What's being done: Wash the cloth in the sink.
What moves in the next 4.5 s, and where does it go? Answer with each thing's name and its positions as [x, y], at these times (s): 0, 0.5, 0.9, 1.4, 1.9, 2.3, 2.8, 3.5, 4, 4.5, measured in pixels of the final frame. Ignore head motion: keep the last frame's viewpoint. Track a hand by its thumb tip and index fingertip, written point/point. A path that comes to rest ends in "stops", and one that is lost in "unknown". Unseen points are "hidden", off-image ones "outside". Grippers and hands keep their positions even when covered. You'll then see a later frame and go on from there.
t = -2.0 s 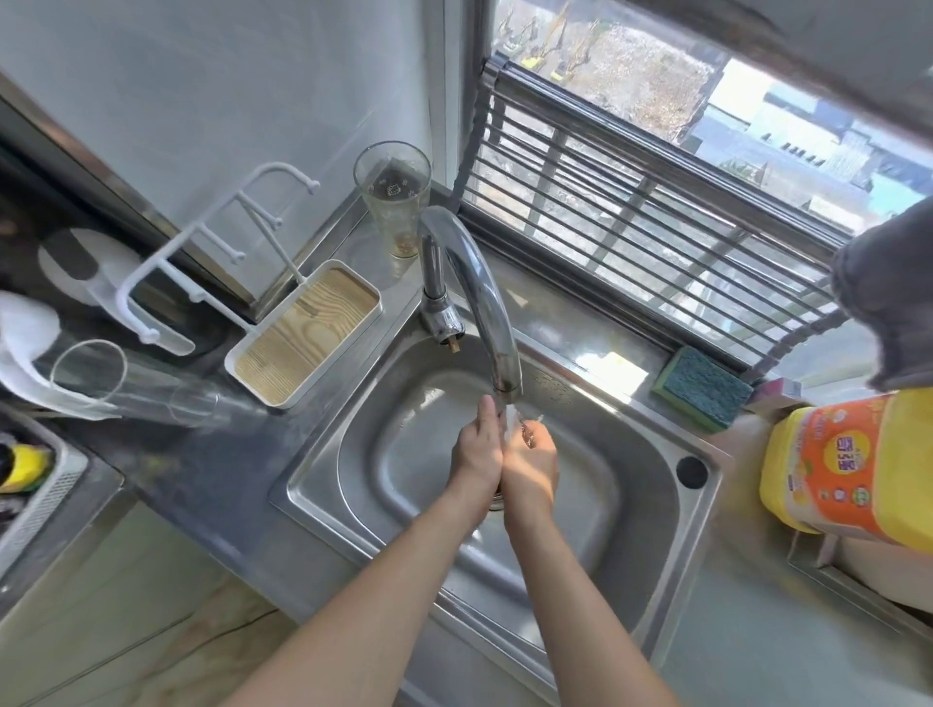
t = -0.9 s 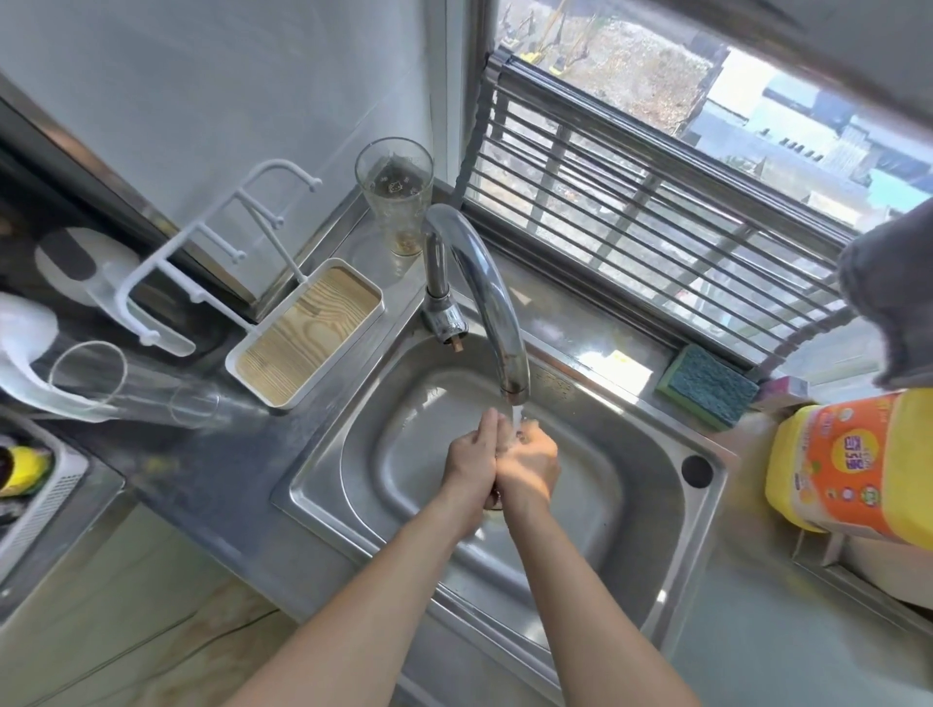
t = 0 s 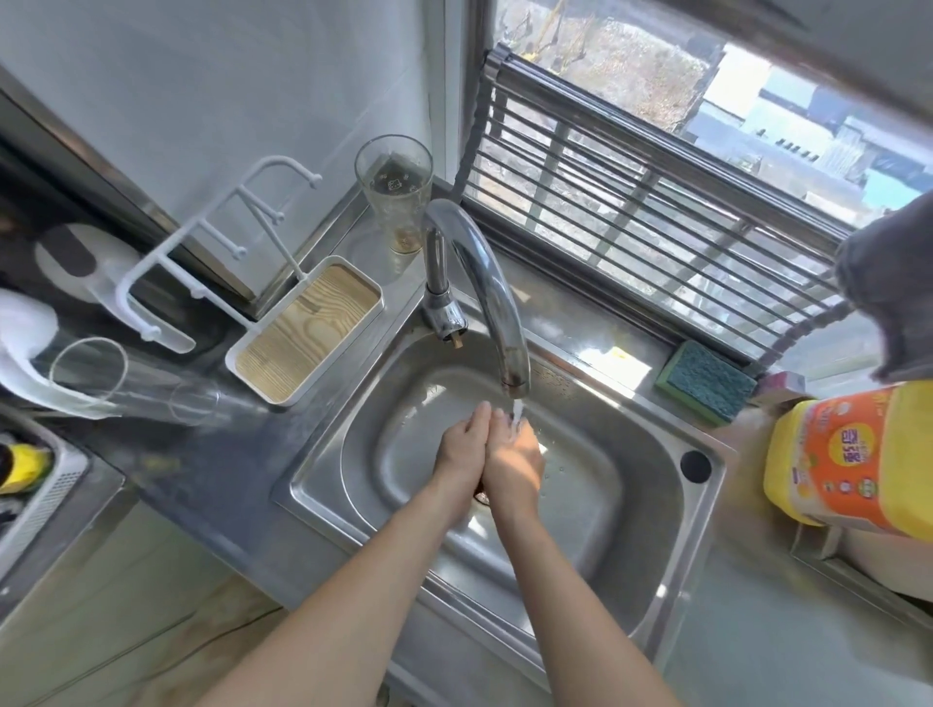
dark brown cloth: [483, 491] [493, 464] [495, 459] [494, 496] [490, 462] [503, 459] [500, 446] [524, 453] [523, 432] [497, 446]
left hand: [488, 402]/[510, 431] [475, 453]/[484, 464] [488, 420]/[493, 433] [499, 404]/[516, 437] [465, 421]/[481, 442] [488, 434]/[494, 445] [450, 420]/[460, 431] [485, 418]/[493, 436] [498, 413]/[511, 448] [469, 405]/[485, 421]
right hand: [501, 412]/[496, 428] [520, 431]/[504, 422] [506, 418]/[500, 431] [513, 413]/[511, 454] [487, 440]/[485, 429] [536, 416]/[521, 447] [543, 426]/[537, 426] [546, 436]/[535, 431] [506, 416]/[511, 447] [506, 428]/[503, 433]

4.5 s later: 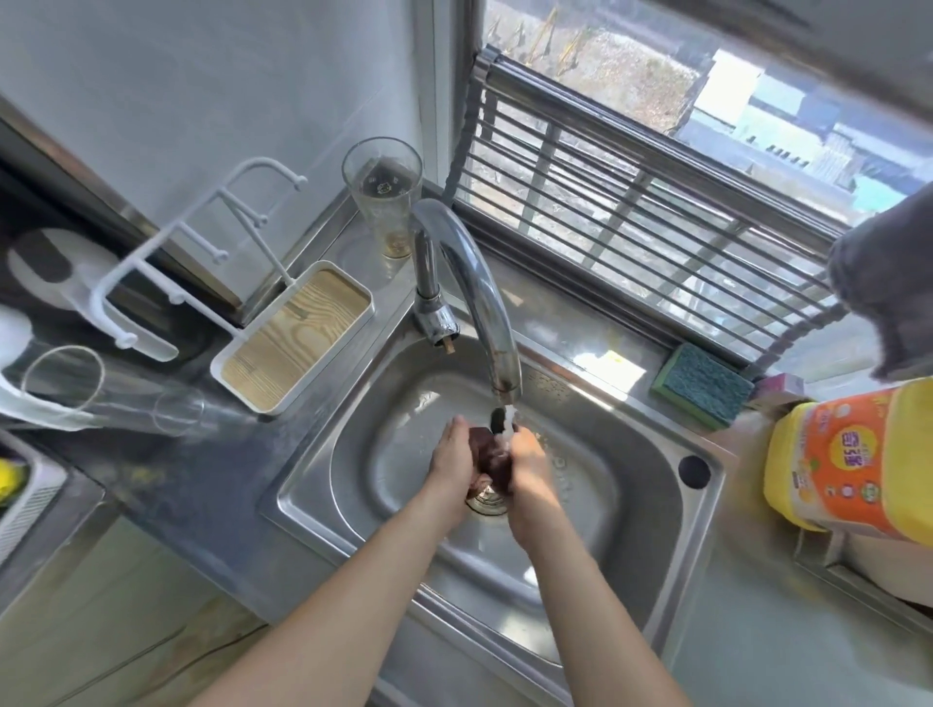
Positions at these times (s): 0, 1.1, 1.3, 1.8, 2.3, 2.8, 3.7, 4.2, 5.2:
dark brown cloth: [491, 453] [490, 446] [490, 445] [497, 445] [503, 446] [533, 430] [504, 447] [489, 456] [497, 464]
left hand: [462, 411]/[479, 428] [463, 403]/[493, 424] [483, 396]/[496, 432] [476, 383]/[497, 417] [457, 395]/[475, 411] [501, 398]/[517, 442] [487, 397]/[503, 426] [456, 411]/[494, 432] [438, 437]/[438, 446]
right hand: [500, 435]/[497, 439] [484, 401]/[486, 431] [503, 395]/[494, 418] [496, 395]/[502, 436] [531, 400]/[509, 415] [512, 410]/[503, 447] [510, 405]/[497, 439] [490, 420]/[484, 423] [529, 417]/[511, 429]

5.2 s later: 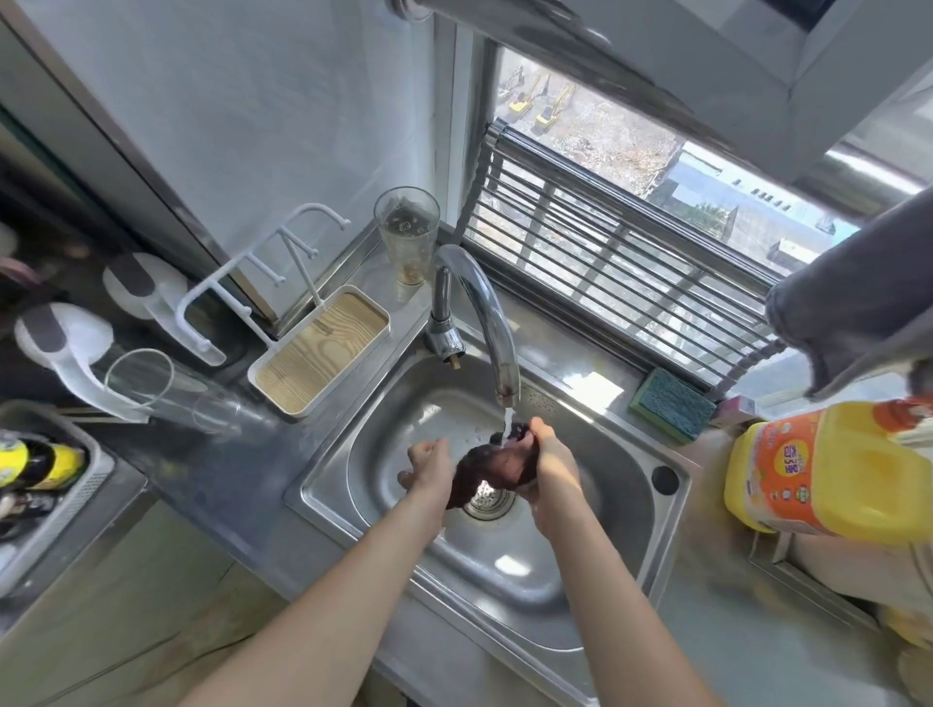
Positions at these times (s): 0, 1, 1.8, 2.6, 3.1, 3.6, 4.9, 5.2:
dark brown cloth: [494, 466] [503, 484] [515, 470] [499, 465] [489, 489] [494, 486] [499, 462] [496, 451]
left hand: [444, 442]/[443, 451] [472, 480]/[478, 459] [491, 438]/[483, 445] [480, 417]/[487, 442] [496, 436]/[506, 454] [507, 428]/[513, 456] [478, 419]/[492, 437] [489, 445]/[504, 461]
right hand: [523, 426]/[508, 435] [534, 463]/[519, 447] [561, 436]/[539, 442] [489, 441]/[493, 460] [517, 425]/[509, 451] [535, 426]/[516, 443] [534, 440]/[519, 443] [510, 430]/[496, 451]

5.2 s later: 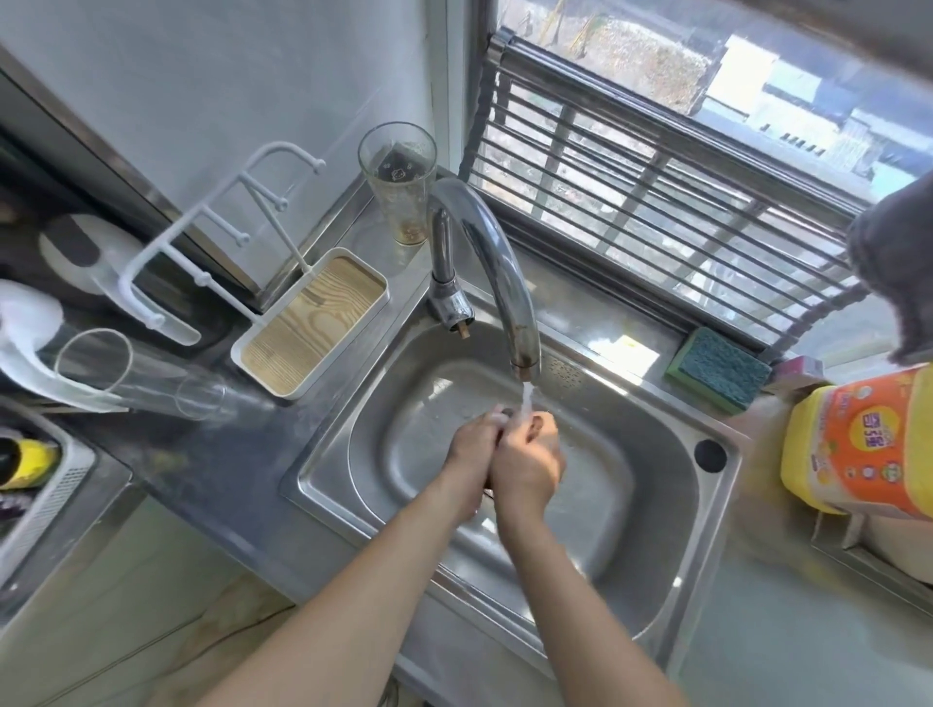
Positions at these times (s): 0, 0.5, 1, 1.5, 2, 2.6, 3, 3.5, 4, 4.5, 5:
dark brown cloth: [513, 430] [508, 470] [509, 445] [536, 413] [516, 446] [490, 486] [516, 445] [529, 426] [504, 441] [511, 451] [509, 454]
left hand: [505, 423]/[523, 441] [507, 399]/[526, 439] [501, 421]/[492, 411] [512, 404]/[535, 421] [508, 445]/[511, 439] [498, 414]/[509, 445] [505, 416]/[500, 436] [496, 392]/[524, 422] [486, 430]/[475, 435] [500, 430]/[491, 418] [491, 395]/[507, 427]
right hand: [530, 405]/[514, 430] [544, 405]/[531, 432] [529, 441]/[513, 433] [504, 388]/[507, 411] [521, 392]/[521, 428] [510, 404]/[505, 439] [560, 403]/[530, 438] [509, 396]/[511, 436] [530, 418]/[534, 417] [517, 420]/[505, 436] [511, 424]/[505, 444]

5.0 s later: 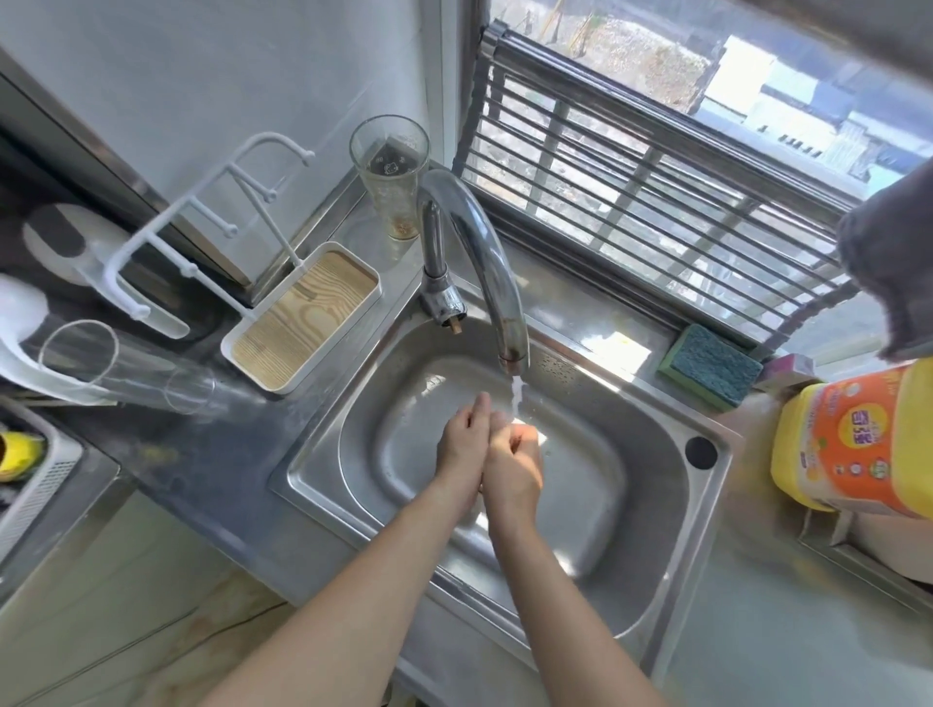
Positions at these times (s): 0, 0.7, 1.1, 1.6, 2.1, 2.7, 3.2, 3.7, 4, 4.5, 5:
dark brown cloth: [501, 450] [499, 453] [497, 447] [482, 465] [510, 450] [505, 436] [498, 414] [499, 428] [499, 438] [507, 428] [517, 477]
left hand: [483, 391]/[499, 424] [478, 412]/[472, 420] [496, 406]/[500, 437] [482, 395]/[505, 425] [491, 407]/[498, 414] [465, 316]/[475, 332] [457, 314]/[475, 337] [508, 472]/[519, 417] [481, 444]/[494, 435] [517, 483]/[519, 417] [488, 457]/[514, 437]
right hand: [503, 420]/[497, 440] [508, 433]/[500, 426] [525, 391]/[514, 429] [498, 401]/[494, 428] [549, 407]/[512, 429] [500, 426]/[497, 404] [478, 423]/[496, 385] [497, 399]/[503, 397] [544, 435]/[528, 427] [511, 430]/[505, 415] [531, 430]/[486, 453]

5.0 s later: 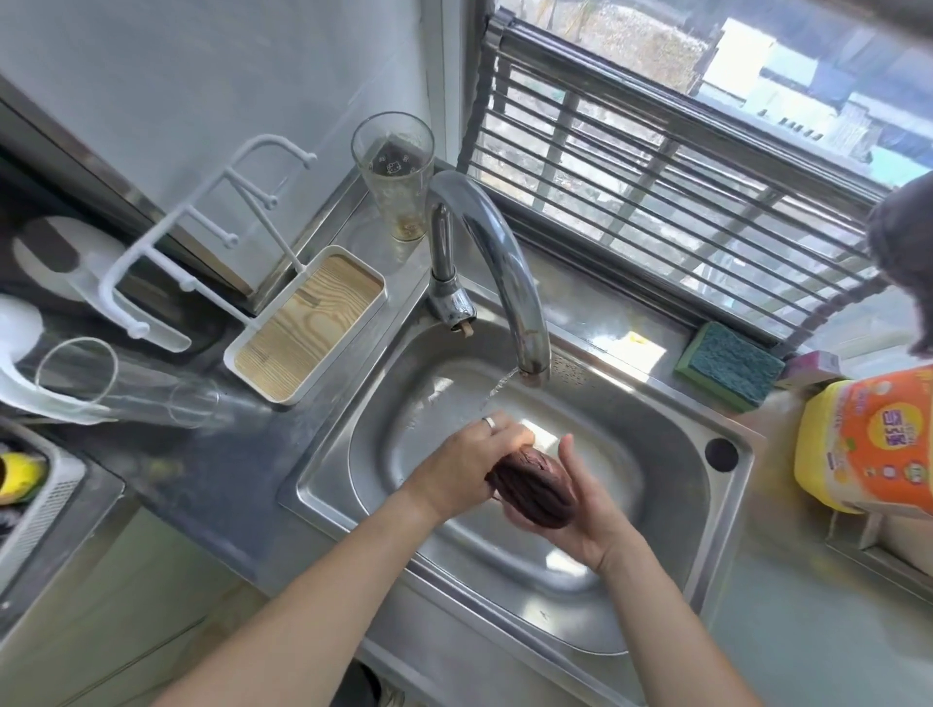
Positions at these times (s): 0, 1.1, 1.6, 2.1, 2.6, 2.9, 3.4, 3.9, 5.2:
dark brown cloth: [532, 485] [499, 497] [516, 498] [496, 489] [504, 494] [500, 478] [507, 494] [509, 482] [508, 484]
left hand: [501, 465]/[528, 444] [508, 531]/[489, 523] [506, 471]/[523, 457] [466, 489]/[471, 477] [499, 538]/[494, 525] [479, 475]/[478, 460] [487, 459]/[488, 464] [493, 491]/[491, 482] [479, 483]/[452, 473]
right hand: [547, 437]/[500, 461] [497, 503]/[509, 492] [489, 494]/[461, 503] [500, 511]/[498, 503] [509, 484]/[515, 481] [479, 505]/[503, 489] [477, 518]/[499, 524] [510, 486]/[525, 485] [536, 450]/[524, 463]

